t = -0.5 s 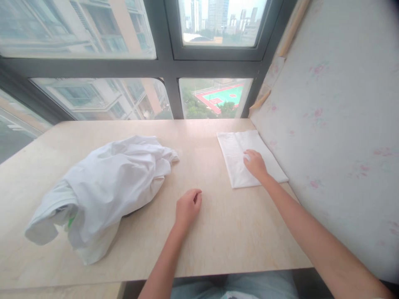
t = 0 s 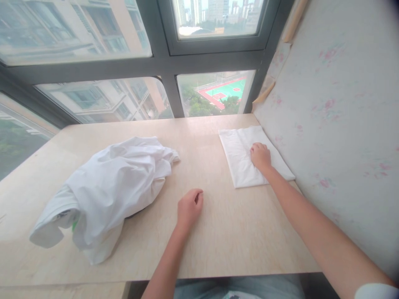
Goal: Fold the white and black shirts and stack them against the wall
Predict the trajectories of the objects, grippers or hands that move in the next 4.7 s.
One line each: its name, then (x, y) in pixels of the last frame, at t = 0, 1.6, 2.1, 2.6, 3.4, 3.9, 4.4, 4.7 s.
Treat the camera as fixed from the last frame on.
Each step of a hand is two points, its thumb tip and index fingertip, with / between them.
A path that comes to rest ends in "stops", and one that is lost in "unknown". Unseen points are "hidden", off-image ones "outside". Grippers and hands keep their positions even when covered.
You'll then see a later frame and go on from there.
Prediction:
white T-shirt with small chest logo: (252, 155) hidden (238, 217) (208, 217) (202, 270) (23, 174) (115, 197) (115, 197)

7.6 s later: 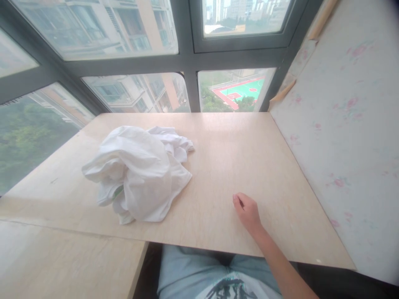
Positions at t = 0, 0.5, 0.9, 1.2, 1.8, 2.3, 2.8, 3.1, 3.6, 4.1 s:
white T-shirt with small chest logo: (142, 170) (142, 170) (142, 170) (142, 170) (142, 170) (139, 159) (221, 187) (223, 184) (231, 187) (235, 187)
right hand: (235, 197)/(240, 208) (234, 197)/(238, 208) (234, 198)/(238, 208) (234, 198)/(238, 208) (233, 198)/(238, 208) (235, 197)/(236, 207) (255, 186)/(260, 175) (229, 183)/(227, 173) (286, 176)/(285, 171) (205, 179)/(204, 169)

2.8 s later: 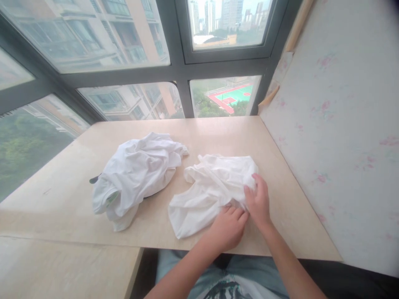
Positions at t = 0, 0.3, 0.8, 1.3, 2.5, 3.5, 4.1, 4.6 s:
white T-shirt with small chest logo: (215, 189) (217, 186) (225, 189) (228, 188) (222, 129) (232, 154) (231, 157) (229, 160)
left hand: (243, 227)/(249, 220) (205, 206)/(210, 197) (179, 204)/(178, 199) (186, 209)/(183, 203) (136, 55)/(134, 72) (217, 191)/(217, 184) (183, 157)/(186, 156) (220, 212)/(222, 210)
right hand: (247, 187)/(251, 176) (223, 185)/(221, 175) (276, 175)/(275, 170) (199, 182)/(197, 172) (312, 52)/(323, 69) (247, 203)/(246, 192) (288, 147)/(283, 141) (263, 191)/(265, 181)

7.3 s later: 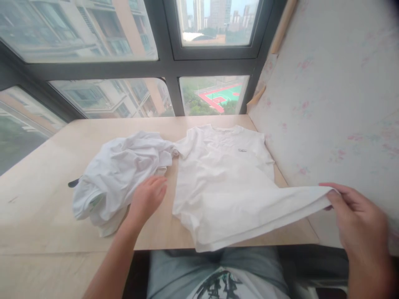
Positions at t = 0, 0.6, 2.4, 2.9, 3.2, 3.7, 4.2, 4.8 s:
white T-shirt with small chest logo: hidden (221, 186) (222, 175) (221, 173) (220, 172) (219, 170) (216, 175) (212, 174)
bundle of white and black shirts: (120, 176) (110, 173) stops
left hand: (170, 186)/(170, 181) (174, 168)/(172, 162) unknown

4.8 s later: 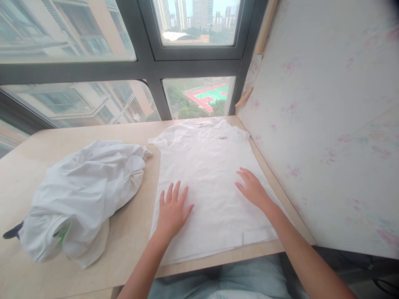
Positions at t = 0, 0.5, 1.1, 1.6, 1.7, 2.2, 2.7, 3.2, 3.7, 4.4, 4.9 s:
left hand: (189, 204)/(187, 189) (182, 211)/(180, 195) (182, 197)/(180, 183) (182, 197)/(180, 184) unknown
right hand: (238, 183)/(237, 174) (235, 169)/(233, 167) (236, 133)/(236, 133) (241, 129)/(244, 129) (245, 130)/(246, 129) (253, 120)/(253, 118) (240, 135)/(246, 125) (246, 137)/(251, 137) (236, 149)/(228, 145) (248, 148)/(247, 147) (247, 148)/(247, 146)

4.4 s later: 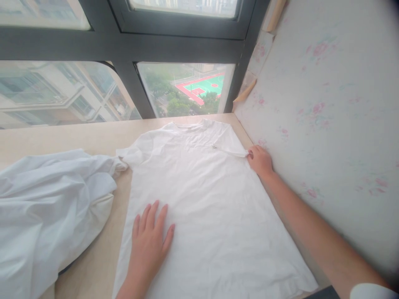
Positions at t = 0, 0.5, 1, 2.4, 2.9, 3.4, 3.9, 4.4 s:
white T-shirt with small chest logo: (199, 203) (200, 205) (201, 204) (208, 200) (208, 200) stops
left hand: (169, 224)/(167, 207) (169, 225)/(166, 208) (169, 225)/(166, 208) (135, 168)/(130, 163) unknown
right hand: (250, 155)/(248, 153) (249, 154)/(248, 152) (255, 156)/(251, 152) (223, 148)/(222, 142) stops

